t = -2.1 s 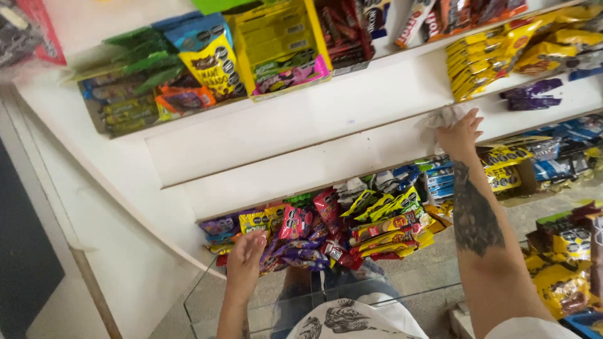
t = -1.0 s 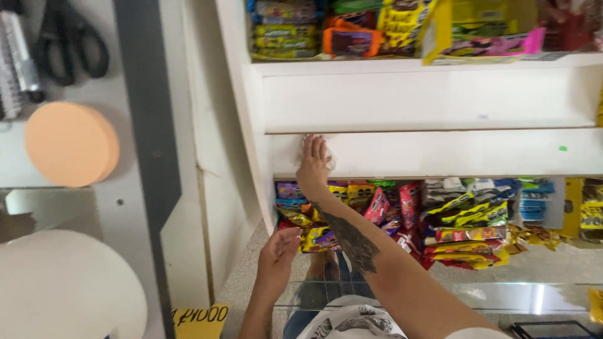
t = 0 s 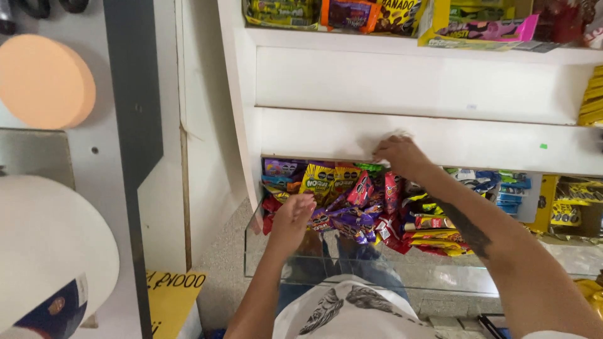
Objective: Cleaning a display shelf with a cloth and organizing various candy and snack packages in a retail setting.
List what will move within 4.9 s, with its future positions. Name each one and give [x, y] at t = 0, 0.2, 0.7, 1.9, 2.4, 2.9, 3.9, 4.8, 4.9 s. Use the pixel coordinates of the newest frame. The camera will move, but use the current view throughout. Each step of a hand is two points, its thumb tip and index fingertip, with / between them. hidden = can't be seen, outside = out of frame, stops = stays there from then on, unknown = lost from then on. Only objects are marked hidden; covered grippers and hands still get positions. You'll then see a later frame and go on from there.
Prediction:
white cleaning cloth: [392, 144] [353, 136] [290, 127] [420, 138] [525, 142] [542, 167] [289, 143] [413, 145] [427, 145]
left hand: [315, 203]/[312, 197] [317, 199]/[315, 192] [284, 207]/[282, 201] [342, 195]/[340, 188] [428, 201]/[418, 194] [443, 194]/[428, 187] [311, 145]/[293, 139] unknown
right hand: [392, 161]/[375, 162] [356, 145]/[342, 146] [283, 153]/[280, 150] [406, 156]/[402, 154] [509, 164]/[506, 158] [561, 156]/[544, 151] [448, 191]/[442, 180] [564, 241]/[560, 229] [554, 232]/[551, 222]

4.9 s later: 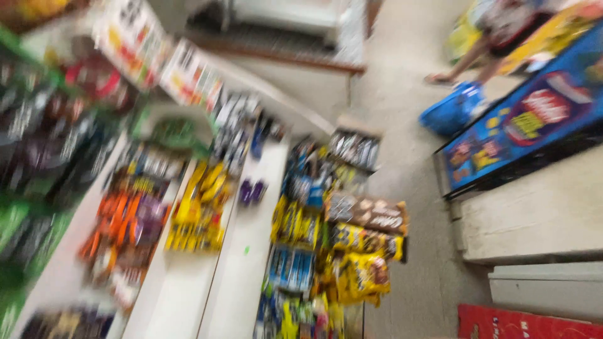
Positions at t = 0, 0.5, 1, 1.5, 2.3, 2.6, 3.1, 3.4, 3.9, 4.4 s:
white cleaning cloth: outside [236, 309] [251, 256] [249, 248] [272, 292] outside [251, 284] [240, 277] [248, 282] [246, 297]
left hand: [222, 321]/[208, 310] [246, 300]/[240, 301] [260, 254]/[252, 254] [263, 252]/[255, 240] [264, 296]/[270, 298] outside/[259, 336] outside outside outside outside
right hand: [293, 326]/[284, 327] outside outside outside [291, 316]/[272, 308] outside/[245, 335] [248, 282]/[237, 274] [256, 269]/[243, 282] [261, 281]/[256, 279] [253, 297]/[256, 291]

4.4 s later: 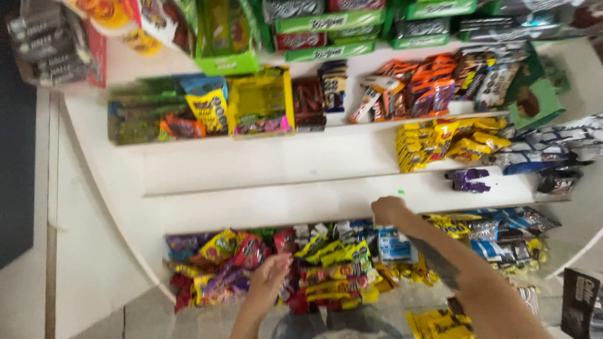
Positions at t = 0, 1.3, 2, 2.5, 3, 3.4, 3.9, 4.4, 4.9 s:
white cleaning cloth: [379, 213] [273, 171] [245, 181] [165, 158] [155, 179] [240, 174] [379, 162] [385, 165] [357, 222]
left hand: [288, 259]/[292, 257] [208, 269]/[221, 267] [170, 254]/[190, 252] [152, 257]/[171, 257] [143, 262]/[166, 260] [196, 260]/[210, 256] [296, 258]/[303, 254] [296, 261]/[302, 256] [333, 230]/[320, 198]
right hand: [381, 220]/[386, 221] [270, 175]/[271, 168] [256, 188]/[246, 185] [162, 159]/[163, 152] [159, 184]/[159, 182] [234, 183]/[234, 182] [376, 173]/[371, 166] [391, 168]/[381, 170] [366, 220]/[357, 210]

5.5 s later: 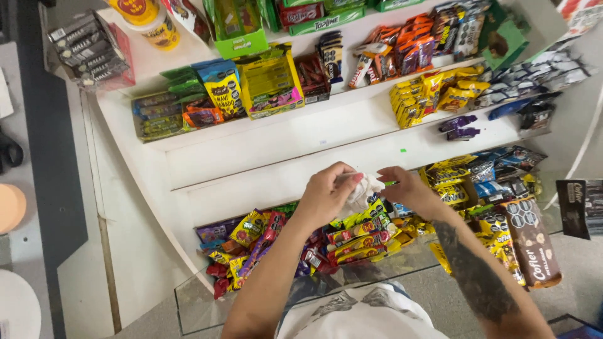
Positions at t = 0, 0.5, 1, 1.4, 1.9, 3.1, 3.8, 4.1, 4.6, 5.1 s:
white cleaning cloth: [363, 187] [385, 207] [397, 207] [375, 215] [381, 209] [365, 221] [367, 217] [368, 218] [398, 217] outside
left hand: [360, 178]/[359, 180] [358, 197]/[356, 194] [287, 234]/[304, 184] [336, 231]/[321, 232] [331, 237]/[323, 228] [357, 197]/[387, 192] [376, 198]/[398, 195] [384, 206]/[403, 202] [392, 223]/[405, 216] [422, 230]/[430, 223]
right hand: [381, 193]/[380, 175] [413, 193]/[406, 188] [478, 166]/[450, 173] [424, 201]/[421, 176] [441, 173]/[440, 168] [361, 221]/[349, 208] [371, 206]/[373, 196] [370, 201]/[374, 199] [419, 182]/[407, 190] outside

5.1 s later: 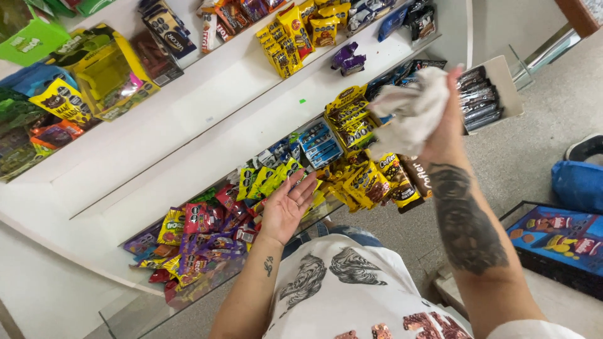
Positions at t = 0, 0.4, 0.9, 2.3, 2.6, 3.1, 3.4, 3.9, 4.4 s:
white cleaning cloth: [413, 113] [446, 139] [443, 139] [298, 96] [272, 91] [291, 91] [300, 90] [324, 89] [315, 93]
yellow and black Cofler chocolate bar: [398, 179] [398, 179] [383, 143] [224, 45] [237, 21] [241, 23] [238, 27] [243, 38] [243, 38]
left hand: [288, 180]/[302, 169] [346, 144]/[345, 139] [373, 109]/[366, 116] [204, 34]/[208, 32] [224, 9]/outside [233, 22]/[223, 9] [230, 20]/[215, 8] [243, 50]/[227, 50] [260, 67]/[239, 60]
right hand: [461, 65]/[412, 78] [444, 120]/[440, 113] [445, 115]/[444, 109] [271, 90]/[278, 73] [250, 77]/[253, 55] [261, 63]/[256, 61] [273, 94]/[277, 91] [297, 96]/[294, 96] [331, 72]/[324, 56]

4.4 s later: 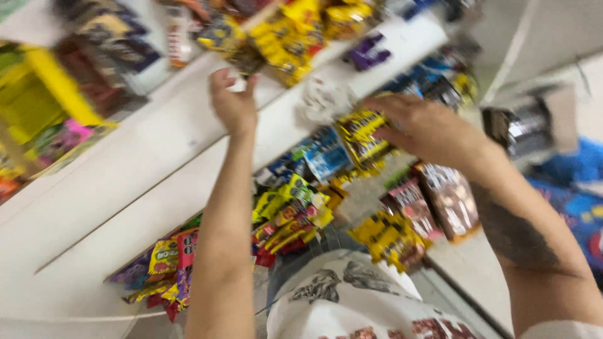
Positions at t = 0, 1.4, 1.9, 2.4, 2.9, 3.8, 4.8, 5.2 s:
yellow and black Cofler chocolate bar: [232, 43] [232, 43] [232, 43] [232, 43] [221, 49] [209, 95] [203, 96] [203, 96]
stack of yellow Cofler Block packets: [390, 239] [373, 247] [331, 221] [293, 213] [291, 216] [286, 210] [294, 211] [291, 209]
left hand: [256, 78]/[226, 71] [393, 272]/[323, 228] [354, 263]/[309, 218] [288, 224]/[260, 211] [283, 222]/[254, 214] [278, 213]/[250, 206] [290, 214]/[261, 207] [287, 213]/[259, 209]
right hand: [372, 135]/[361, 105] [378, 273]/[380, 226] [342, 249]/[346, 217] [300, 149]/[302, 131] [220, 53]/[202, 29] [196, 82]/[170, 60] [288, 82]/[252, 24] [290, 71]/[257, 33]

